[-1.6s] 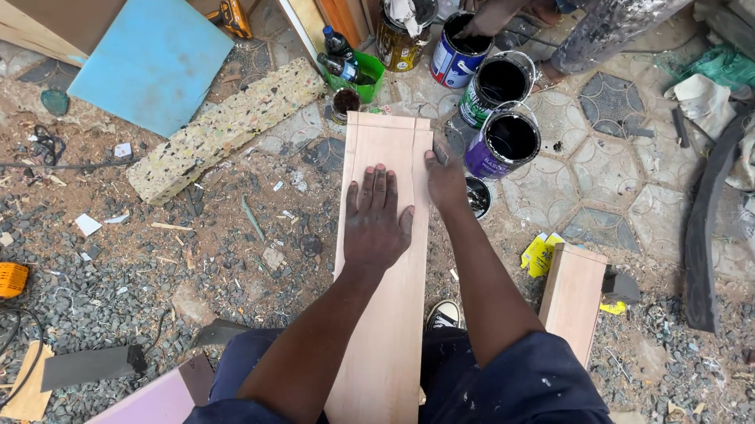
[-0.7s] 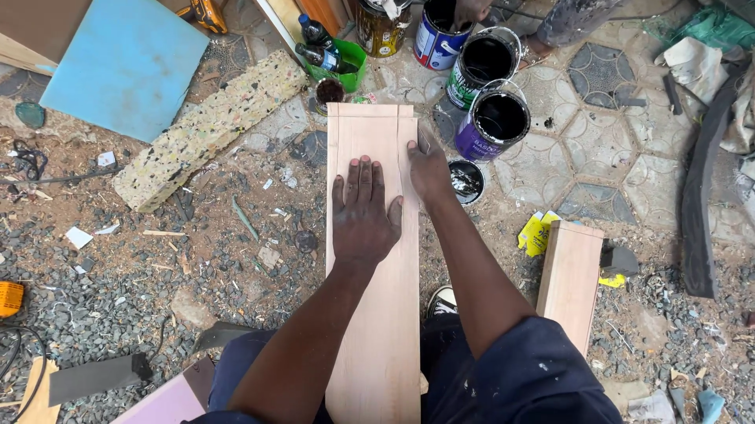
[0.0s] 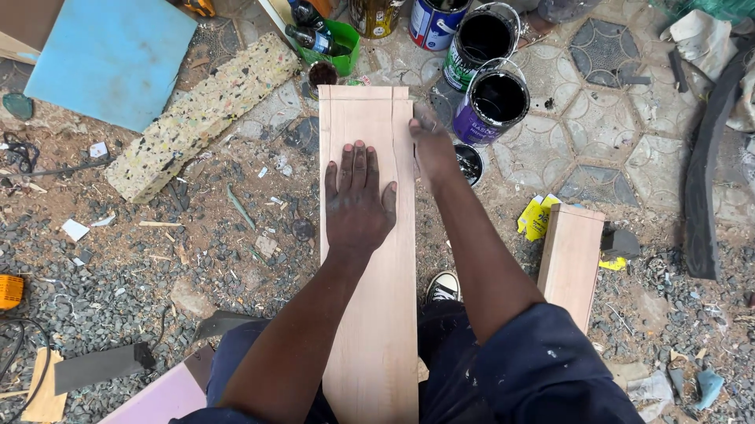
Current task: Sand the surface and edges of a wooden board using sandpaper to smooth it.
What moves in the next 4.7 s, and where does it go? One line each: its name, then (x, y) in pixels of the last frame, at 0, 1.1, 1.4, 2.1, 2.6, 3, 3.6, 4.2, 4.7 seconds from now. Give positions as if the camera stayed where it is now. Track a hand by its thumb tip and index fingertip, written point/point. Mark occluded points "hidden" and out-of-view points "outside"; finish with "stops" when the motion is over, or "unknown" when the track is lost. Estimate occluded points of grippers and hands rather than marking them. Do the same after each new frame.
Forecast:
teal-backed dark sandpaper sheet: (423, 118) (449, 129) (427, 123) (439, 220) (416, 183) (427, 193) (440, 182) (442, 184) (449, 185)
left hand: (392, 183)/(371, 150) (380, 183)/(370, 152) (381, 182)/(370, 152) (382, 183)/(370, 153) (376, 178)/(367, 151) (388, 181)/(374, 152) (416, 219)/(417, 169) (412, 141)/(401, 116) (420, 205)/(409, 180)
right hand: (412, 123)/(425, 109) (416, 146)/(399, 108) (401, 150)/(372, 117) (404, 244)/(391, 196) (405, 184)/(413, 171) (437, 189)/(440, 180) (461, 168)/(460, 179) (460, 175)/(449, 187) (466, 159)/(468, 175)

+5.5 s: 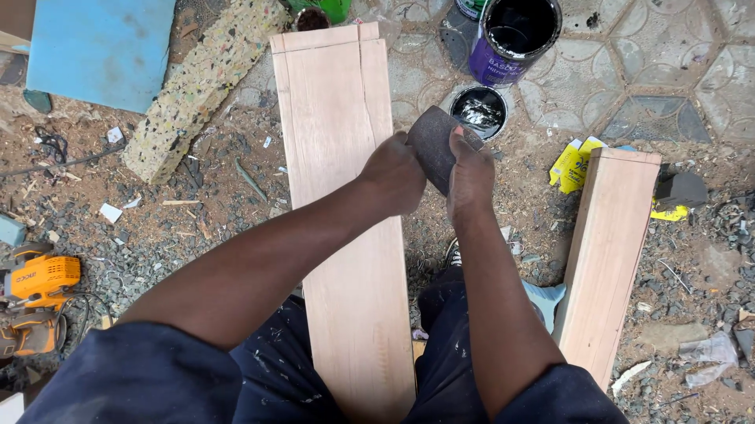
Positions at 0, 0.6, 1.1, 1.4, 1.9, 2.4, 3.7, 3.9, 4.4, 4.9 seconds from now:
teal-backed dark sandpaper sheet: (435, 147) (432, 151) (415, 173) (428, 256) (410, 153) (411, 108) (434, 198) (411, 117) (432, 194) (423, 137)
left hand: (414, 178)/(405, 184) (408, 216)/(394, 207) (386, 160)/(364, 124) (385, 158)/(364, 125) (381, 165)/(363, 135) (382, 158)/(363, 125) stops
right hand: (447, 125)/(465, 130) (458, 136)/(452, 136) (425, 135)/(411, 141) (412, 212)/(402, 226) (417, 105)/(401, 115) (414, 66)/(421, 87) (447, 136)/(433, 151) (417, 44)/(390, 62) (441, 140)/(430, 146) (437, 91)/(407, 99)

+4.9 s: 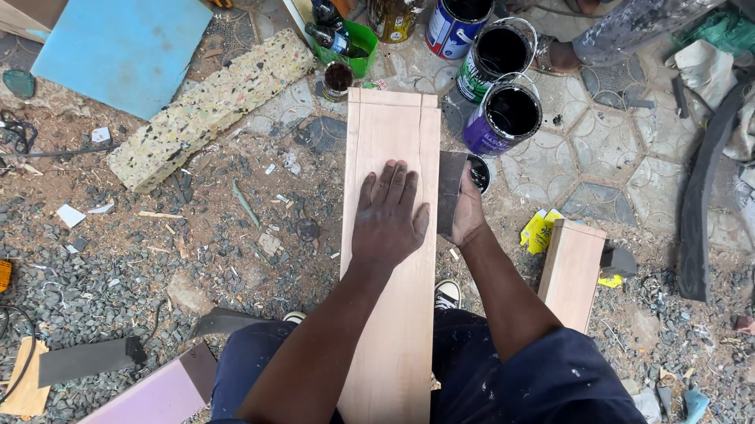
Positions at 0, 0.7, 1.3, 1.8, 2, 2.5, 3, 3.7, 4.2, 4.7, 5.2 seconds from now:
teal-backed dark sandpaper sheet: (449, 192) (440, 283) (439, 253) (443, 156) (439, 229) (448, 171) (444, 184) (448, 165) (445, 247) (443, 207) (441, 180)
left hand: (427, 206)/(413, 175) (428, 205)/(413, 176) (414, 199)/(412, 176) (413, 197)/(411, 174) (415, 198)/(413, 175) (418, 197)/(415, 174) (418, 201)/(415, 176) (422, 202)/(419, 178) (421, 202)/(418, 177) (417, 202)/(414, 177) (413, 200)/(411, 176)
right hand: (470, 156)/(438, 158) (440, 220)/(429, 236) (442, 238)/(439, 234) (437, 160)/(436, 161) (426, 223)/(440, 217) (428, 182)/(434, 173) (429, 196)/(432, 197) (437, 176)/(445, 172) (434, 263)/(440, 261) (431, 217)/(433, 219) (445, 164)/(438, 169)

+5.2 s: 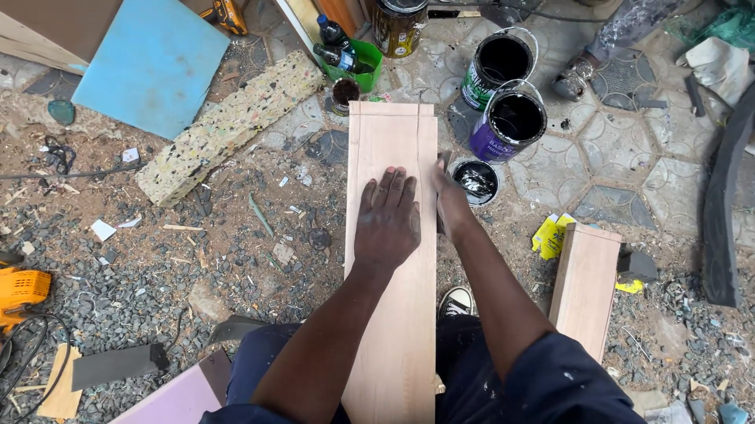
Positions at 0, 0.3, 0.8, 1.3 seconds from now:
teal-backed dark sandpaper sheet: (442, 183) (443, 226) (445, 178) (445, 183)
right hand: (444, 167)/(439, 173) (450, 183)/(428, 188) (455, 146)/(430, 153) (454, 140)/(458, 162)

